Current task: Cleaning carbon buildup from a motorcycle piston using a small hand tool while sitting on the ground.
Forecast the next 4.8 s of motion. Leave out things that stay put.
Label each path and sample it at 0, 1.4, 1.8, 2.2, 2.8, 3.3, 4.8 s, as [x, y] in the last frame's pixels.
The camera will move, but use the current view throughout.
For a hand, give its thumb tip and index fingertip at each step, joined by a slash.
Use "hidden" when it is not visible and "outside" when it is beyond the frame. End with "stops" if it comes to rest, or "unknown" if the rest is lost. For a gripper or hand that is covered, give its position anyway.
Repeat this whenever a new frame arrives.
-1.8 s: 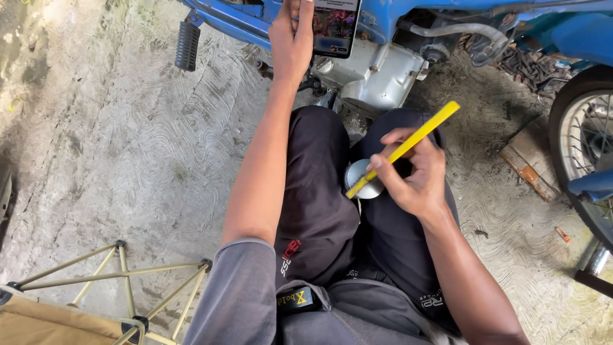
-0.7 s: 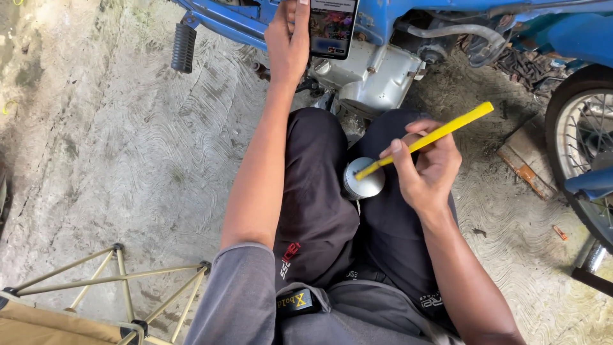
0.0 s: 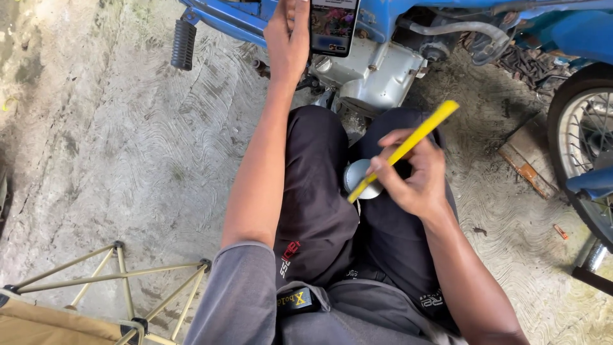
yellow wire brush: [403, 150] [417, 147] [400, 157] [416, 151] stops
right hand: [384, 154]/[395, 134] [385, 158]/[397, 136] [379, 166]/[387, 145] [382, 164]/[391, 143] [386, 159]/[397, 138] stops

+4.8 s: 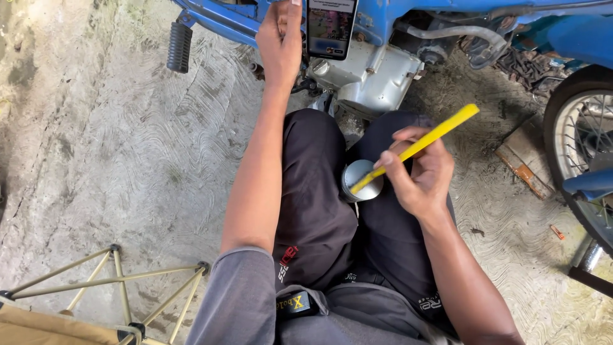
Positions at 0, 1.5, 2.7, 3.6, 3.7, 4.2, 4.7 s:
yellow wire brush: [415, 149] [408, 155] [415, 153] [427, 149] [413, 157] [411, 154] [424, 147]
right hand: [381, 161]/[392, 140] [382, 163]/[392, 146] [384, 161]/[392, 146] [392, 155]/[405, 142] [383, 161]/[394, 148] [385, 159]/[395, 144] [394, 152]/[409, 134]

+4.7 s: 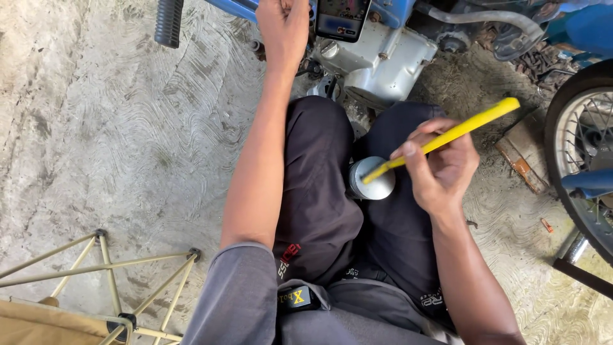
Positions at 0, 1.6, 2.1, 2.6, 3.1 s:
yellow wire brush: [441, 141] [421, 149] [427, 147] [428, 148] [417, 149]
left hand: outside/[300, 15] outside outside outside outside
right hand: [407, 145]/[425, 126] [392, 159]/[405, 136] [394, 157]/[407, 134] [396, 154]/[412, 133] [391, 156]/[404, 135]

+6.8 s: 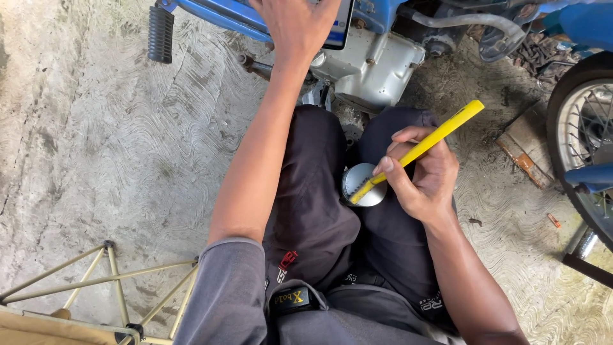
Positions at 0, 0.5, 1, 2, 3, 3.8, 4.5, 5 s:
right hand: [387, 161]/[400, 136] [390, 158]/[404, 134] [391, 159]/[406, 136] [392, 153]/[406, 130] stops

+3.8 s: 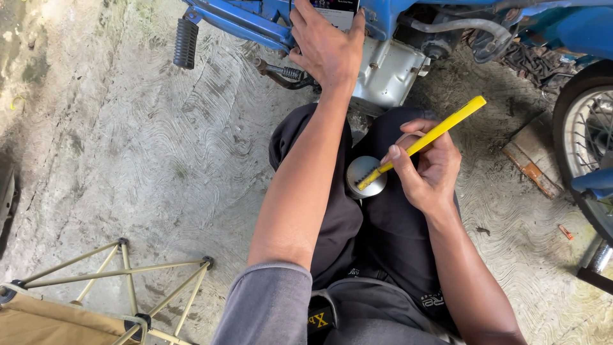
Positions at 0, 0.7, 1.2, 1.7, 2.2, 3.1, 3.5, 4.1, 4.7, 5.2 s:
yellow wire brush: [421, 143] [421, 142] [420, 142] [420, 141] [420, 140] [421, 141] [425, 140] [451, 189] [400, 299] [425, 277]
silver motorcycle piston: [366, 177] [366, 177] [366, 177] [366, 177] [366, 177] [366, 177] [366, 177] [372, 187] [356, 241] [356, 237]
left hand: [362, 13]/outside [362, 13]/[310, 3] [363, 13]/outside [363, 9]/outside [363, 9]/outside [371, 12]/outside [368, 115]/[345, 82] [379, 203]/[362, 169] [349, 239]/[369, 223] [348, 211]/[371, 227]
right hand: [395, 149]/[408, 127] [395, 149]/[407, 127] [393, 148]/[406, 126] [394, 147]/[406, 125] [394, 147]/[407, 125] [397, 146]/[409, 124] [399, 144]/[412, 122] [430, 188]/[431, 181] outside/[392, 284] [421, 285]/[415, 270]

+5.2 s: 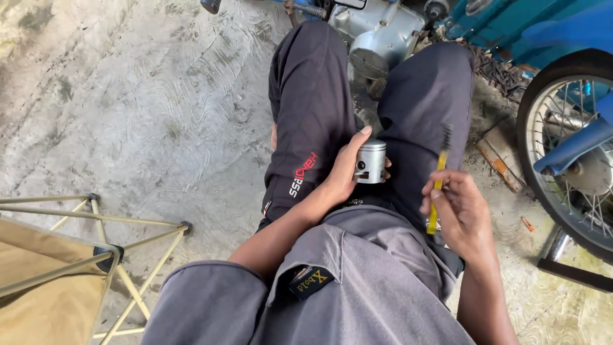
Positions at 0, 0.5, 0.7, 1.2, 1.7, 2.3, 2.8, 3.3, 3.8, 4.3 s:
yellow wire brush: [439, 182] [422, 162] [415, 173] [406, 178] [407, 184] [411, 174] [409, 178] [408, 177] [411, 172] [413, 165]
silver motorcycle piston: [370, 162] [379, 158] [379, 150] [377, 161] [375, 162] [375, 158] stops
left hand: [367, 128]/[384, 153] [388, 123]/[389, 141] [390, 118]/[389, 134] [390, 127]/[400, 140] [382, 127]/[396, 143] stops
right hand: [434, 193]/[430, 176] [422, 167]/[417, 156] [416, 177]/[410, 166] [417, 182]/[409, 169] [415, 187]/[405, 178] [415, 182]/[409, 172] [415, 183]/[407, 174] [417, 182]/[409, 172] [418, 179]/[410, 169] [418, 177]/[411, 167]

